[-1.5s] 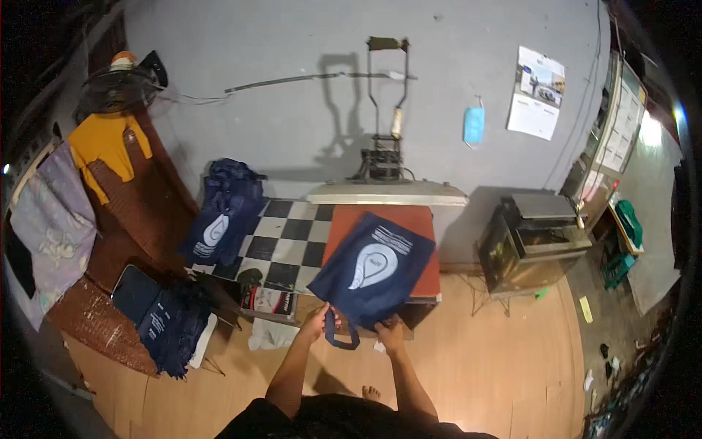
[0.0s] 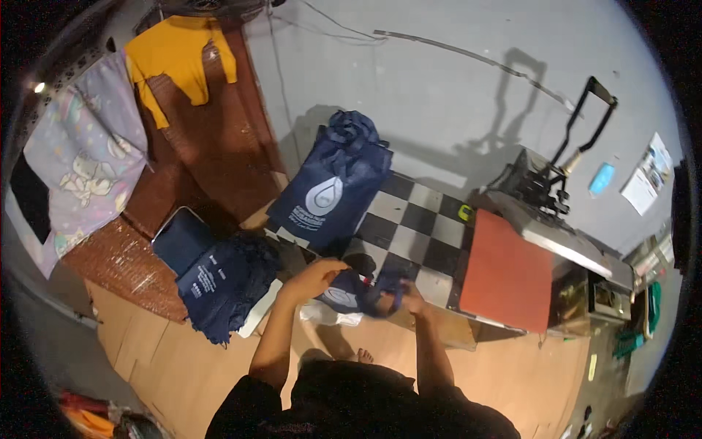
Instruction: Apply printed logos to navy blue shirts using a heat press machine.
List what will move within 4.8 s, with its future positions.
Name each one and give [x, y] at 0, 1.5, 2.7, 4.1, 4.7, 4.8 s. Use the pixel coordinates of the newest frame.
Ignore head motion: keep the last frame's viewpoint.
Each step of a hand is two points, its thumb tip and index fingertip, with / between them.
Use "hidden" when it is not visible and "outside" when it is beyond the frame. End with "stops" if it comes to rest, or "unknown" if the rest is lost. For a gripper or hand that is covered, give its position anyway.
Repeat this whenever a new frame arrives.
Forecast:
navy tote bag with white logo: [353, 292] [324, 190] stops
navy tote bag with white logo: [219, 283] [219, 283] [184, 264] [165, 285] [199, 244] [218, 252]
left hand: [336, 275]/[347, 265] [298, 192]/[291, 173] [207, 310]/[209, 310] [175, 312]/[176, 309] [182, 259]/[186, 254] [194, 260]/[199, 253]
right hand: [391, 301]/[390, 287] [307, 188]/[321, 177] [206, 258]/[203, 250] [170, 275]/[174, 274] [211, 252]/[216, 255] [240, 268]/[244, 273]

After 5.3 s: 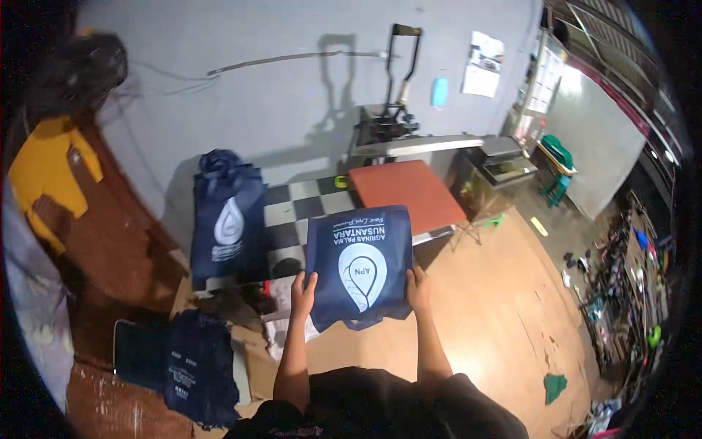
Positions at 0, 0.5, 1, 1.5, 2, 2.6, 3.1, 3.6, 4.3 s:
navy tote bag with white logo: [360, 267] [413, 250] [412, 211] [409, 203] [405, 203] [402, 201] [400, 201] [401, 202] [393, 206]
left hand: [316, 274]/[315, 275] [400, 217]/[393, 219] [403, 185]/[386, 182] [417, 197]/[406, 191] [422, 213]/[415, 214] [430, 210]/[424, 209] [431, 211]/[425, 210] [431, 205]/[424, 205] [441, 204]/[429, 193]
right hand: [409, 270]/[409, 269] [468, 247]/[464, 244] [456, 193]/[457, 190] [460, 185]/[464, 181] [464, 190]/[465, 183] [464, 191]/[465, 187] [465, 193]/[466, 187] [472, 183]/[474, 175] [452, 197]/[451, 186]

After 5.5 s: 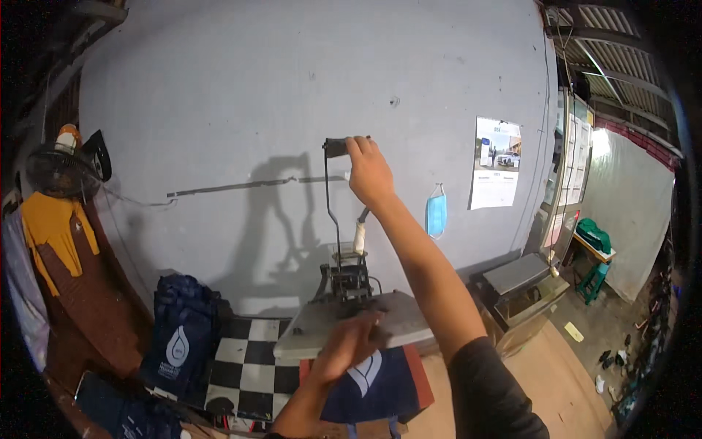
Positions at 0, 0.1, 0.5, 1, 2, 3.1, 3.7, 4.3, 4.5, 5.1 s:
heat press lever and upper platen: [348, 239] [356, 244] [353, 244] [355, 266] [369, 348] [373, 351] [377, 353] [376, 355] [367, 353] [376, 350]
left hand: [391, 335]/[380, 315] [397, 336]/[386, 317] [380, 326]/[375, 311] [389, 372]/[383, 356] [301, 429]/[297, 425] outside outside/[291, 435] [369, 364]/[340, 349] [351, 364]/[325, 354] [358, 367]/[347, 357]
right hand: [356, 162]/[351, 143] [356, 152]/[350, 134] [346, 164]/[340, 150] [353, 196]/[351, 190] [371, 404]/[373, 391] [363, 405]/[367, 397] [363, 414]/[369, 404] [366, 414]/[369, 407] [355, 414]/[355, 407] [365, 406]/[367, 401]

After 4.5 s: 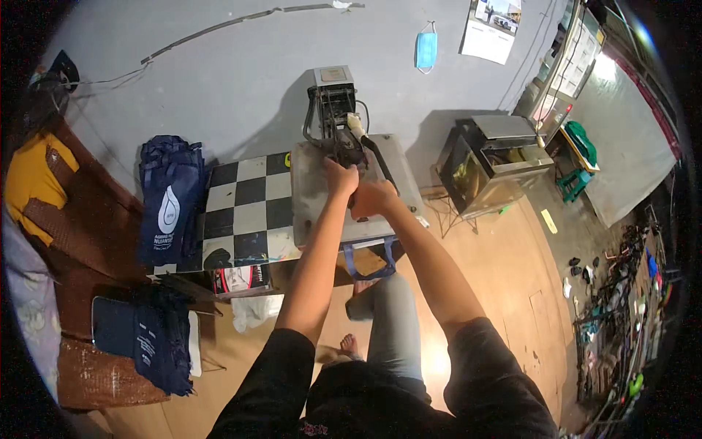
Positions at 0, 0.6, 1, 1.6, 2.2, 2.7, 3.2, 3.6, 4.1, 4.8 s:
heat press lever and upper platen: [360, 176] [369, 171] [354, 176] [361, 180] [368, 172] [376, 178] [371, 170] stops
left hand: [353, 162]/[324, 155] [359, 170]/[346, 161] [340, 168]/[333, 167] [317, 257]/[297, 233] [314, 249]/[299, 226] [375, 166]/[359, 173] [359, 170]/[349, 178] [352, 173]/[343, 179] [356, 171]/[349, 176] [355, 172]/[345, 172]
right hand: [362, 213]/[360, 207] [371, 205]/[372, 202] [357, 215]/[359, 209] [365, 217]/[369, 210] [369, 210]/[371, 204] [373, 214]/[375, 210] [367, 207]/[370, 201] [363, 212]/[366, 206] [366, 209]/[370, 205] [361, 209]/[364, 198]

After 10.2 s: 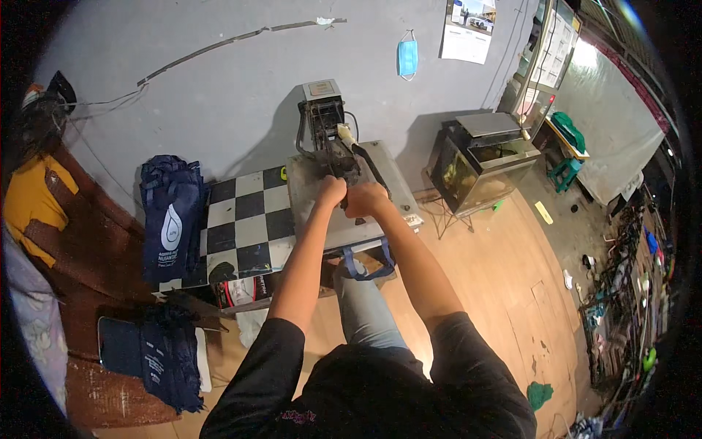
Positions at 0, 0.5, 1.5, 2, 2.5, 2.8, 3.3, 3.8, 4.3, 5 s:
left hand: [340, 178]/[334, 184] [339, 180]/[335, 188] [340, 177]/[335, 186] [316, 195]/[298, 199] [295, 218]/[285, 215] [302, 217]/[292, 220] [304, 215]/[292, 218] [303, 215]/[294, 218] [305, 213]/[296, 216] [311, 215]/[302, 218]
right hand: [353, 211]/[356, 206] [353, 211]/[355, 207] [354, 211]/[355, 207] [362, 212]/[366, 209] [346, 209]/[350, 206] [353, 218]/[356, 211] [356, 214]/[357, 208] [355, 213]/[359, 209] [356, 208]/[361, 206] [361, 191]/[367, 190]

